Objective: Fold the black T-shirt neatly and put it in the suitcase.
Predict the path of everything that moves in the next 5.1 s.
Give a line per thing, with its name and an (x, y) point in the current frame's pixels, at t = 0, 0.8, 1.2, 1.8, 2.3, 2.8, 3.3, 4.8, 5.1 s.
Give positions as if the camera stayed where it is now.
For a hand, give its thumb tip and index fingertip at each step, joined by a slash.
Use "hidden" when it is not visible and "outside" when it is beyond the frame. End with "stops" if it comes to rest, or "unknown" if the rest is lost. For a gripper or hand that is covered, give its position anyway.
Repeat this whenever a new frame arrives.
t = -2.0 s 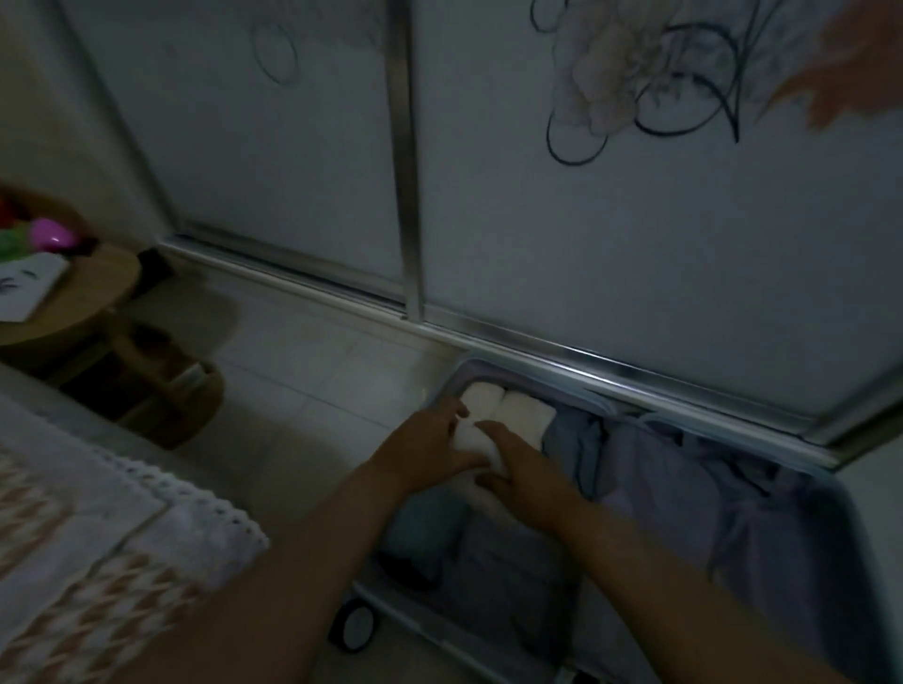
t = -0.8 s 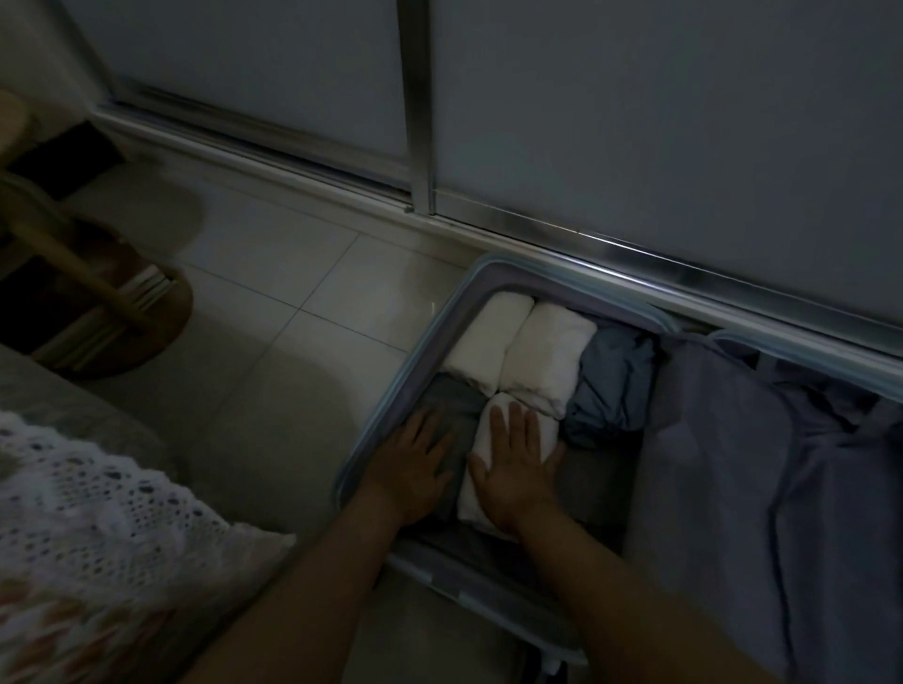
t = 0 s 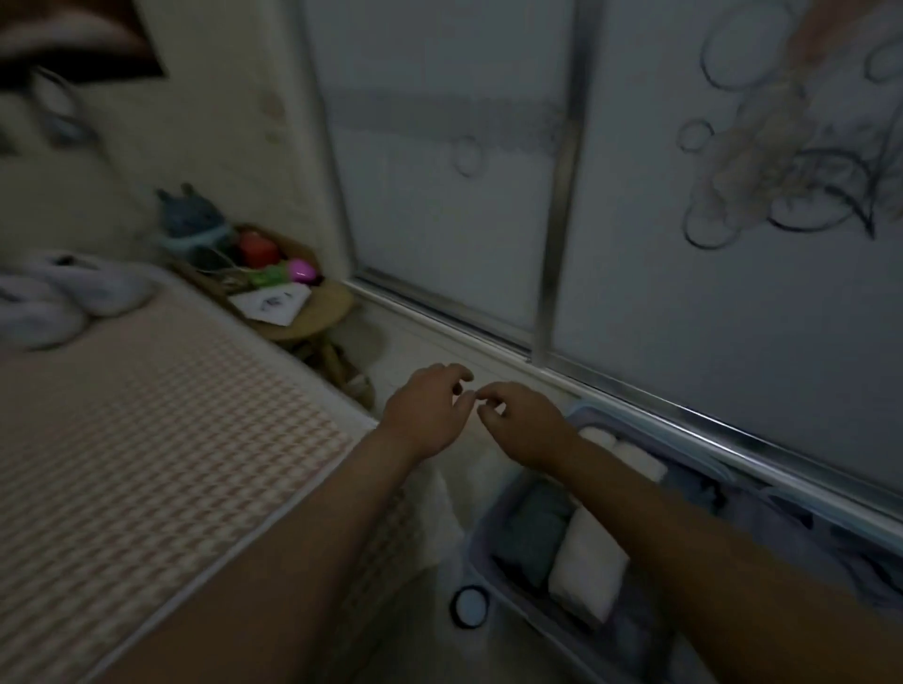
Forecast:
left hand: (475, 390)/(472, 375) outside outside outside outside outside outside outside outside
right hand: (478, 406)/(475, 393) outside outside outside outside outside outside outside outside

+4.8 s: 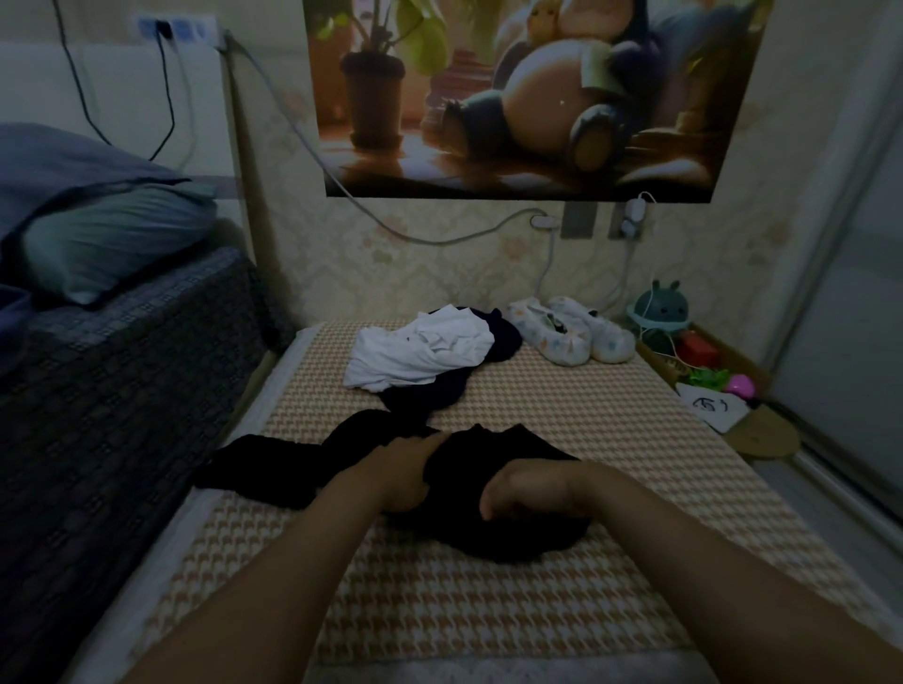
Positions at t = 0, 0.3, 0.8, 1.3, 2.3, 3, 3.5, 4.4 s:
black Superman T-shirt: (449, 491) (437, 500) (429, 532) (445, 466) (349, 559) (345, 584) (393, 540) (404, 502)
left hand: (433, 482)/(451, 434) (410, 435)/(422, 446) (431, 476)/(420, 476) (376, 345)/(378, 353) (277, 459)/(279, 436) (290, 517)/(276, 524) (360, 456)/(363, 420) (420, 406)/(423, 389)
right hand: (482, 516)/(484, 526) (495, 500)/(499, 508) (504, 480)/(494, 478) (567, 386)/(552, 389) (351, 570)/(329, 579) (422, 457)/(413, 454) (476, 463)/(476, 426) (492, 427)/(490, 404)

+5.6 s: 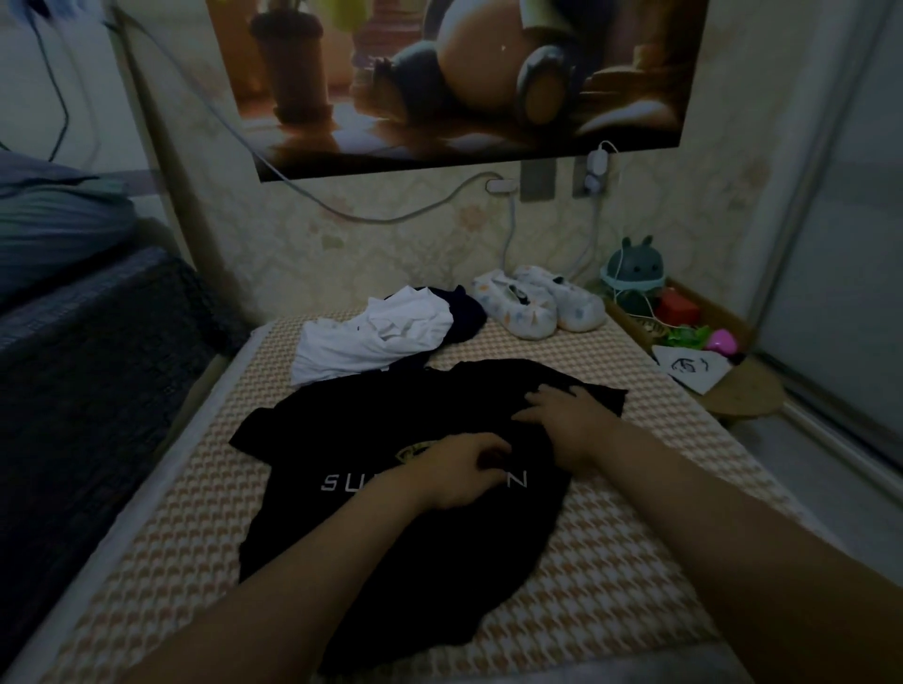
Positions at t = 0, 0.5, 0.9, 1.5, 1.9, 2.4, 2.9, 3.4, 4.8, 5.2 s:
black Superman T-shirt: (416, 487) (413, 505) (421, 511) (427, 581) (427, 553) (430, 503) (409, 500) (418, 504) (427, 534) (419, 460)
left hand: (505, 474)/(511, 446) (393, 649)/(413, 550) (420, 504)/(389, 507) (378, 641)/(385, 656) (326, 539)/(321, 517) (273, 423)/(269, 418) (230, 405)/(234, 378) (303, 448)/(311, 417) (454, 583)/(461, 503) (445, 575)/(450, 492)
right hand: (548, 450)/(512, 414) (499, 567)/(498, 561) (490, 600)/(470, 534) (549, 581)/(559, 619) (416, 502)/(387, 488) (361, 403)/(348, 388) (364, 388)/(359, 362) (358, 460)/(364, 426) (541, 439)/(558, 472) (504, 515)/(467, 463)

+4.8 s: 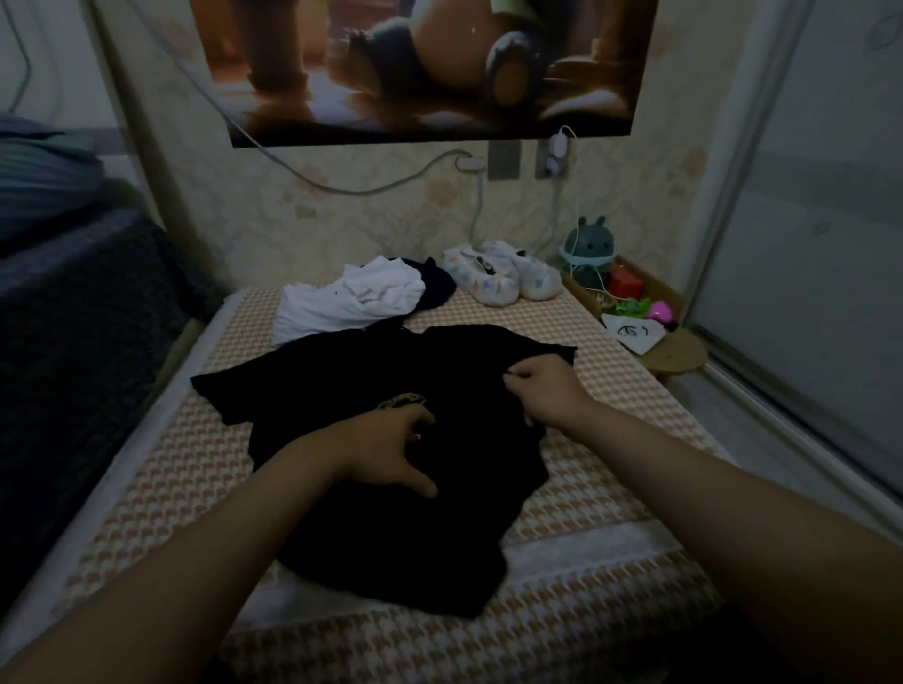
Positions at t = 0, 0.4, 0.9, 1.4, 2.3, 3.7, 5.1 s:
black Superman T-shirt: (409, 451) (400, 398) (398, 392) (390, 385) (381, 389) (383, 387) (391, 396)
left hand: (433, 484)/(437, 428) (424, 483)/(427, 424) (356, 368)/(367, 363) (332, 361)/(329, 342) (305, 381)/(301, 382) (277, 378)/(267, 391) unknown
right hand: (504, 376)/(517, 399) (472, 442)/(441, 402) (476, 364)/(478, 377) (434, 352)/(438, 314) (348, 355)/(337, 337) (343, 373)/(320, 340) (544, 393)/(541, 395)

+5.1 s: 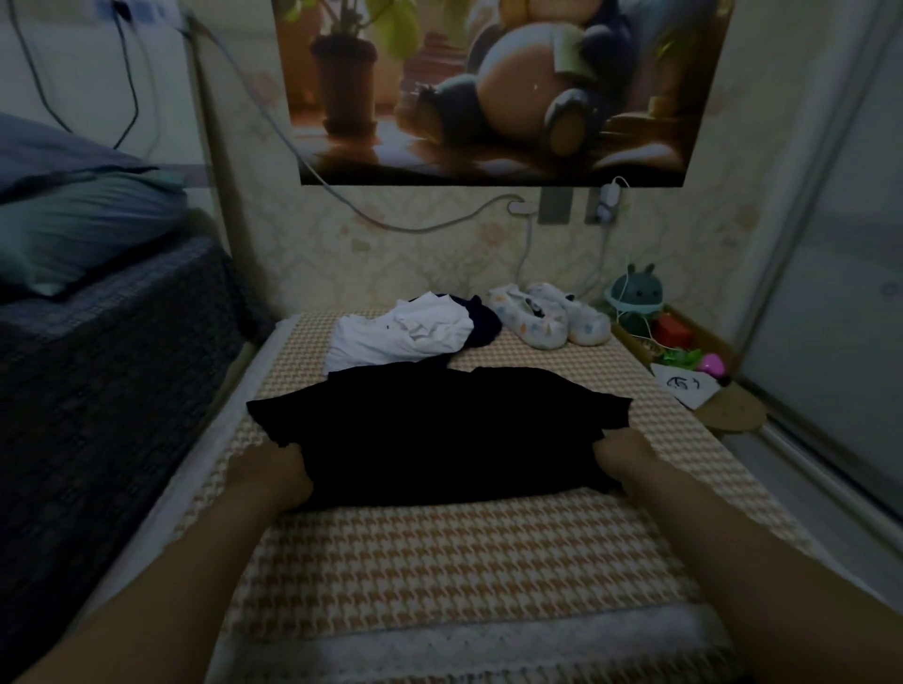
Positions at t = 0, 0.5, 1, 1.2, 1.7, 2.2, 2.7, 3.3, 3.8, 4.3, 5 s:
black Superman T-shirt: (444, 437) (461, 434) (448, 440) (443, 444) (454, 448) (467, 446) (437, 446) (429, 433) (404, 440) (412, 446) (422, 452)
right hand: (604, 447)/(602, 450) (626, 450)/(630, 465) (542, 415)/(548, 420) (575, 373)/(575, 380) (563, 369)/(568, 370) (553, 380)/(557, 358) (602, 401)/(611, 412) (560, 346)/(561, 358) (485, 405)/(479, 384) (471, 391)/(467, 359) (475, 388)/(466, 368)

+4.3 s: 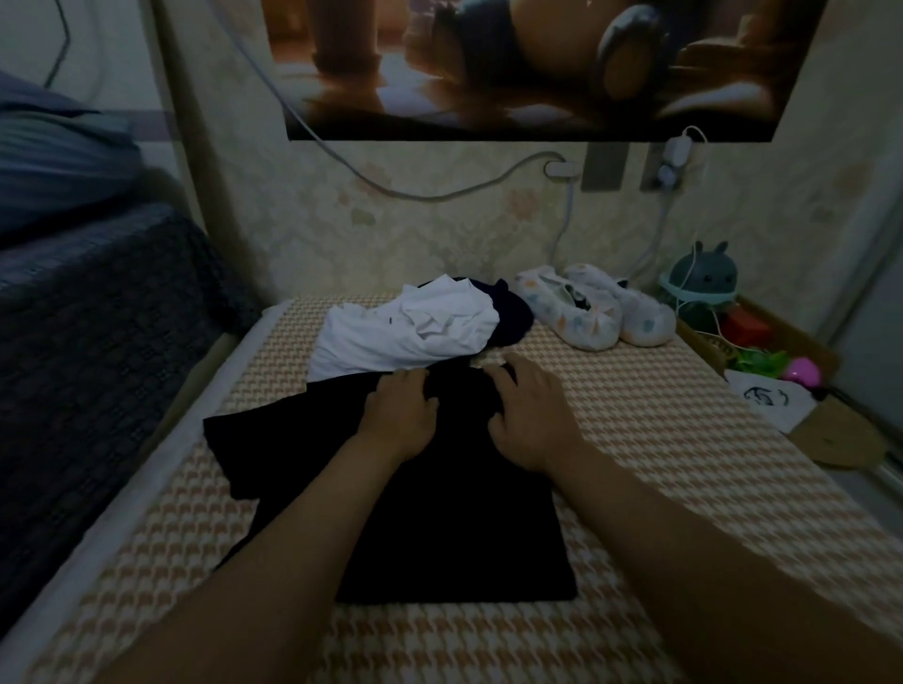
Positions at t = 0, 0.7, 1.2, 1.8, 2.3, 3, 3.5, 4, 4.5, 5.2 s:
black Superman T-shirt: (416, 487) (429, 492) (419, 488) (406, 491) (387, 484) (408, 610) (405, 605) (396, 590) (367, 601) (400, 608)
left hand: (436, 396)/(428, 380) (430, 358)/(421, 358) (396, 389)/(393, 391) (443, 442)/(443, 419) (334, 586)/(358, 536) (443, 572)/(440, 497) (391, 498)/(386, 468) (224, 513)/(179, 508) (198, 497)/(202, 492) (274, 544)/(267, 532)
right hand: (497, 414)/(491, 368) (501, 405)/(489, 377) (481, 405)/(475, 376) (483, 442)/(476, 387) (500, 594)/(463, 504) (510, 535)/(480, 488) (439, 496)/(450, 469) (294, 509)/(287, 478) (251, 492)/(250, 489) (338, 431)/(327, 439)

